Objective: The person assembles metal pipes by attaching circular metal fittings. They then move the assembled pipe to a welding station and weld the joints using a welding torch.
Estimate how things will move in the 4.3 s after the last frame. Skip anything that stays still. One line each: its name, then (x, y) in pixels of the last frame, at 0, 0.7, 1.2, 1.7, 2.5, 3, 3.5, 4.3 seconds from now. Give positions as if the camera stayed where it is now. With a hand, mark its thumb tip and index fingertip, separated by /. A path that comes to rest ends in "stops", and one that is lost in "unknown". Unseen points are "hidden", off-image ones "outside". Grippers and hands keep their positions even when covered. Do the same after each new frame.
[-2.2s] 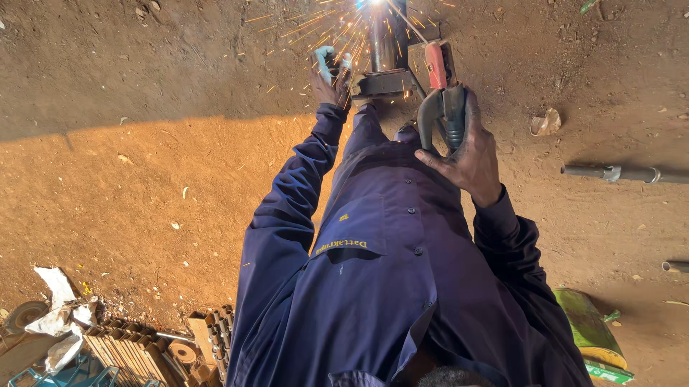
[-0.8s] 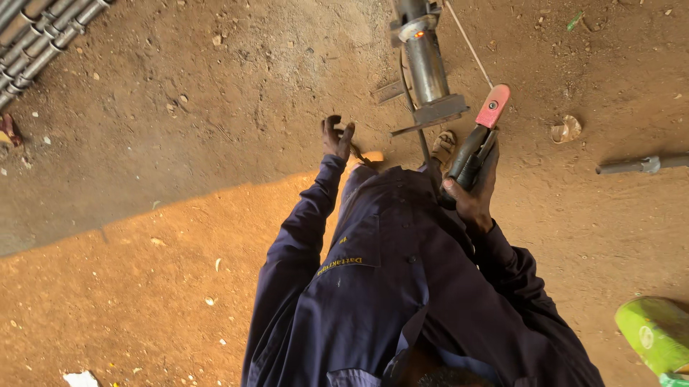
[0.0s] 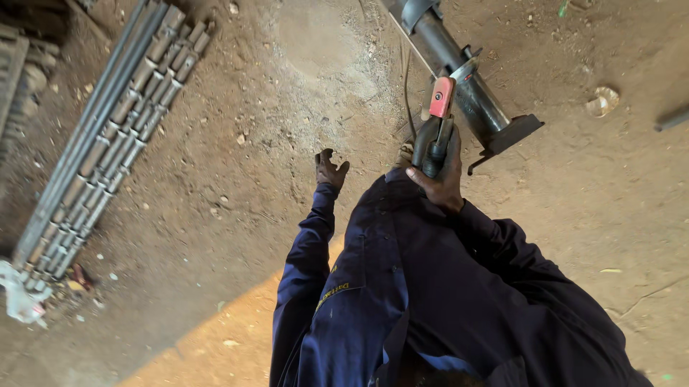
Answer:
red and black welding electrode holder: (436, 126) (452, 165) (403, 124) outside outside outside outside outside
left hand: (353, 153)/(332, 136) (403, 44)/(443, 10) (367, 7)/outside outside outside outside outside outside
right hand: (409, 170)/(449, 123) (404, 171)/(463, 170) (365, 127)/(417, 126) outside outside outside outside outside

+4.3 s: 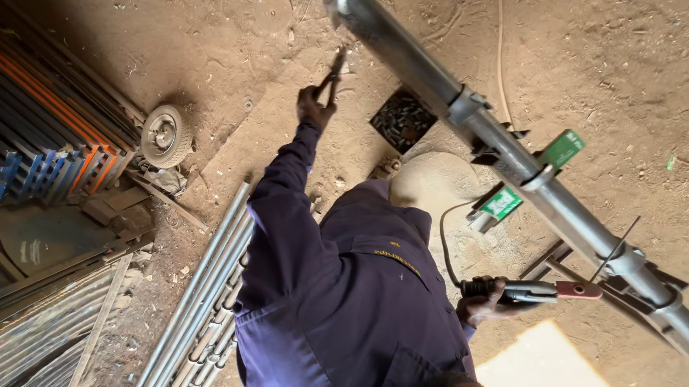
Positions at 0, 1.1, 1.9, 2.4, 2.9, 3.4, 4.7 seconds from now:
red and black welding electrode holder: (530, 290) (368, 248) (327, 232) (321, 231) (321, 224) (315, 225) (329, 233)
red-handled pliers: (333, 75) outside outside outside outside outside outside
left hand: (344, 91)/(320, 69) outside outside outside outside outside (300, 76)/(310, 72)
right hand: (504, 281)/(547, 293) (363, 225)/(390, 244) (326, 213)/(332, 243) (317, 208)/(325, 243) (316, 201)/(329, 233) (311, 201)/(327, 238) (317, 213)/(330, 242)

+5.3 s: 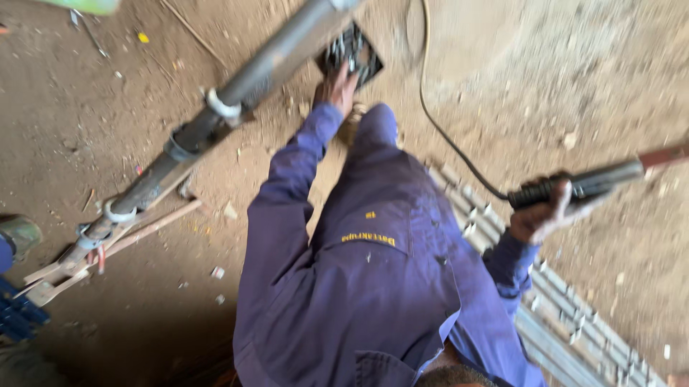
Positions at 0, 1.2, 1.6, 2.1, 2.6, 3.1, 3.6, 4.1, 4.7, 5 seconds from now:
red and black welding electrode holder: (603, 180) outside outside outside outside outside outside outside outside outside
left hand: (350, 83)/(357, 67) outside/(488, 4) outside outside outside outside outside outside outside outside
right hand: (564, 179)/(619, 177) outside outside outside outside outside outside outside outside outside

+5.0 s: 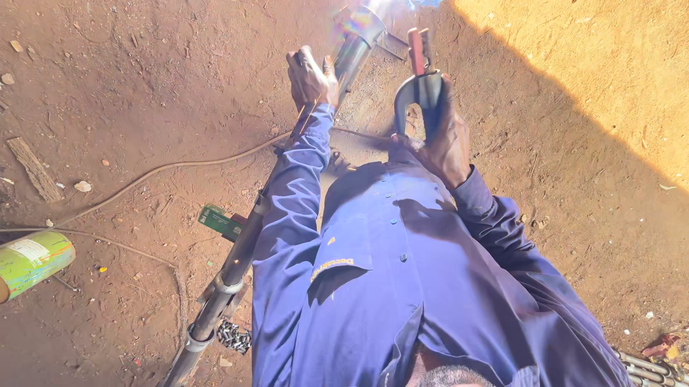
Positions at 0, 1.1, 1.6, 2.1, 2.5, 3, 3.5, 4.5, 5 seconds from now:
red and black welding electrode holder: (424, 84) (421, 84) (419, 84) (418, 84) (417, 84) (415, 84) (415, 83) (411, 87) (410, 89)
right hand: (394, 138)/(454, 77) (391, 136)/(447, 74) (389, 136)/(444, 74) (389, 136)/(444, 75) (388, 136)/(441, 75) (388, 137)/(440, 75) (387, 136)/(439, 74) (383, 140)/(435, 78) (383, 140)/(435, 79)

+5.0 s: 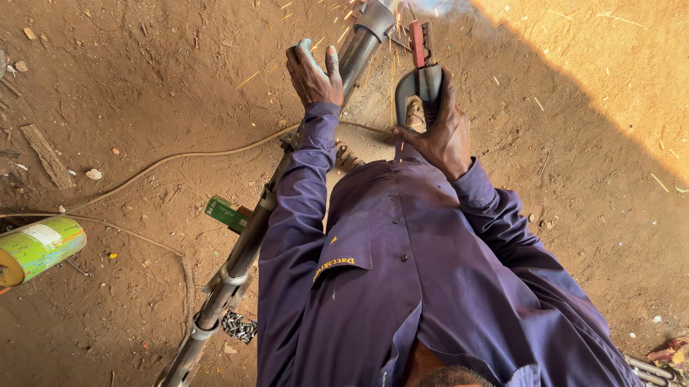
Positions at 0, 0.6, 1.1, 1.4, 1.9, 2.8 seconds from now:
red and black welding electrode holder: (424, 77) (423, 88) (461, 106) (487, 103) (499, 99) (451, 103)
left hand: (331, 43)/(310, 40) (325, 53)/(304, 50) (328, 51)/(309, 51) (328, 54)/(306, 51) (384, 28)/outside (315, 155)/(282, 131)
right hand: (396, 129)/(450, 67) (390, 138)/(450, 81) (421, 147)/(484, 103) (449, 145)/(504, 102) (471, 136)/(517, 90) (460, 141)/(460, 87)

